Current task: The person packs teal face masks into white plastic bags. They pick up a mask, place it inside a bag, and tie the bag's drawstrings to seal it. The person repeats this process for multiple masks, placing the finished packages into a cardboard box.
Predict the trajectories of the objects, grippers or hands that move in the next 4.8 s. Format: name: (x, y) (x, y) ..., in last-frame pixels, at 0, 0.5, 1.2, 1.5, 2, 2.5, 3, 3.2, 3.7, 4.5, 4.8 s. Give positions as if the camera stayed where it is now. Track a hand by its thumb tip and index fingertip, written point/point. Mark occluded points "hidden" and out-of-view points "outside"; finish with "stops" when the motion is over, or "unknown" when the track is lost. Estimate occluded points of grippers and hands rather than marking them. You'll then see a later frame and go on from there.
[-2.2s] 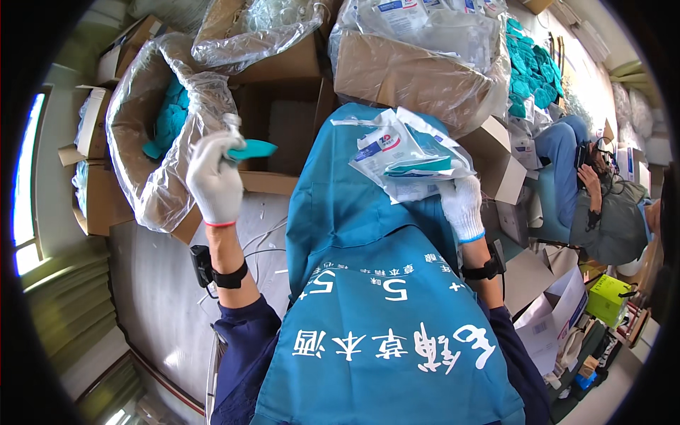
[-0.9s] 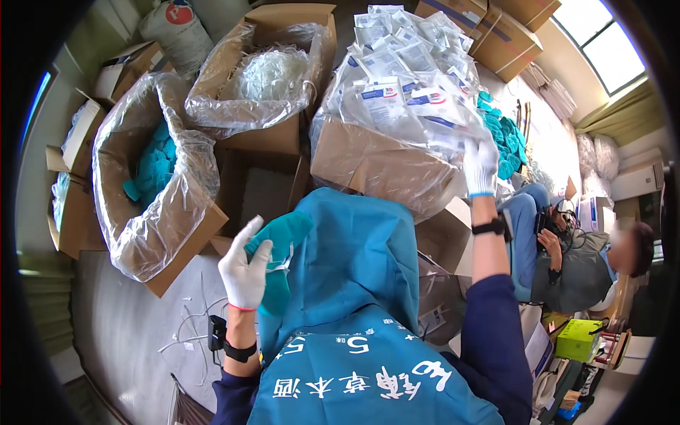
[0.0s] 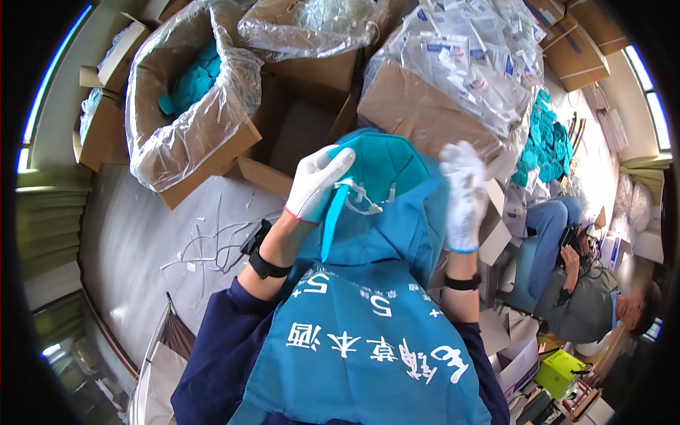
stack of teal face masks: (380, 167) (438, 173) (441, 162) (416, 180) (396, 197) (391, 208) (443, 266) (454, 283) (454, 304) (432, 268) (430, 267)
left hand: (350, 148)/(358, 156) (341, 182)/(350, 194) (348, 200)/(348, 209) (323, 194)/(308, 160) (379, 211)/(379, 183) (386, 200)/(387, 196) (444, 260)/(443, 252) (456, 280)/(457, 274) (456, 295)/(457, 288) (435, 259)/(429, 261) (433, 258)/(427, 259)
right hand: (465, 168)/(465, 147) (445, 196)/(446, 185) (456, 186)/(452, 177) (435, 194)/(424, 200) (411, 218)/(402, 222) (503, 259)/(505, 253) (517, 319)/(513, 322) (497, 308)/(492, 308) (430, 300)/(427, 299) (412, 307)/(408, 303) (404, 300)/(401, 297)

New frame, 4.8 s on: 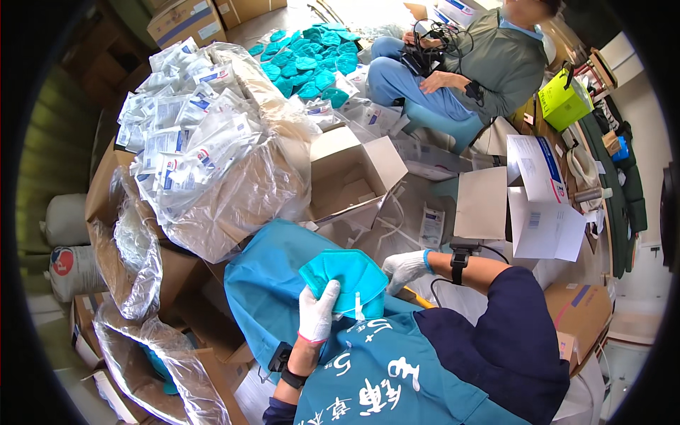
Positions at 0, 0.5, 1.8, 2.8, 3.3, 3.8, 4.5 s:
stack of teal face masks: (345, 283) (345, 281) (332, 282) (330, 280) (320, 275) (293, 282) (281, 274)
left hand: (335, 280)/(340, 280) (334, 280)/(339, 277) (321, 281)/(326, 277) (319, 280)/(325, 278) (311, 281)/(291, 260) (274, 287)/(278, 278) (269, 289)/(268, 275)
right hand: (392, 293)/(390, 290) (389, 293)/(388, 289) (390, 169)/(392, 161) (417, 151)/(417, 147) (333, 246)/(325, 254) (324, 265)/(315, 271) (308, 260)/(302, 254)

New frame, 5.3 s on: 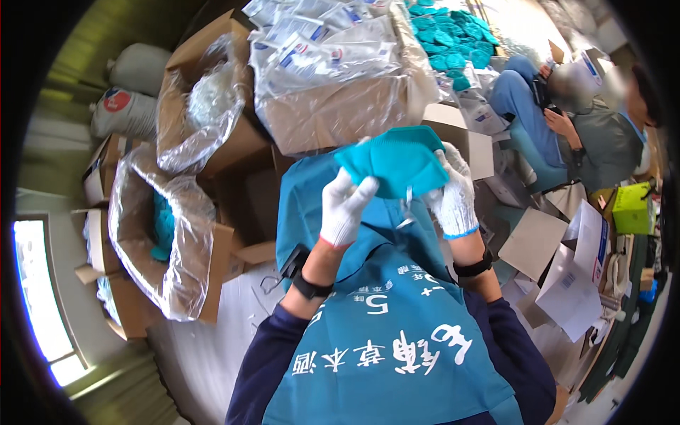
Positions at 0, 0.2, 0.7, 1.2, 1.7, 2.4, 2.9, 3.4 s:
stack of teal face masks: (393, 163) (373, 158) (360, 164) (331, 181) (311, 196) (320, 185) (297, 189) (347, 168)
white elastic mask straps: hidden hidden hidden (353, 174) (359, 111) (342, 180) (332, 227) hidden
left hand: (372, 185)/(374, 167) (357, 167)/(363, 164) (350, 165)/(358, 166) (343, 182)/(352, 189) (291, 207)/(313, 245) (301, 189)/(303, 178) (288, 182)/(297, 176) (359, 177)/(364, 168)
right hand: (438, 152)/(429, 146) (419, 165)/(400, 160) (371, 200)/(364, 202) (366, 140)/(368, 141) (374, 103)/(357, 111) (341, 181)/(334, 177) (323, 187)/(329, 208) (368, 151)/(370, 156)

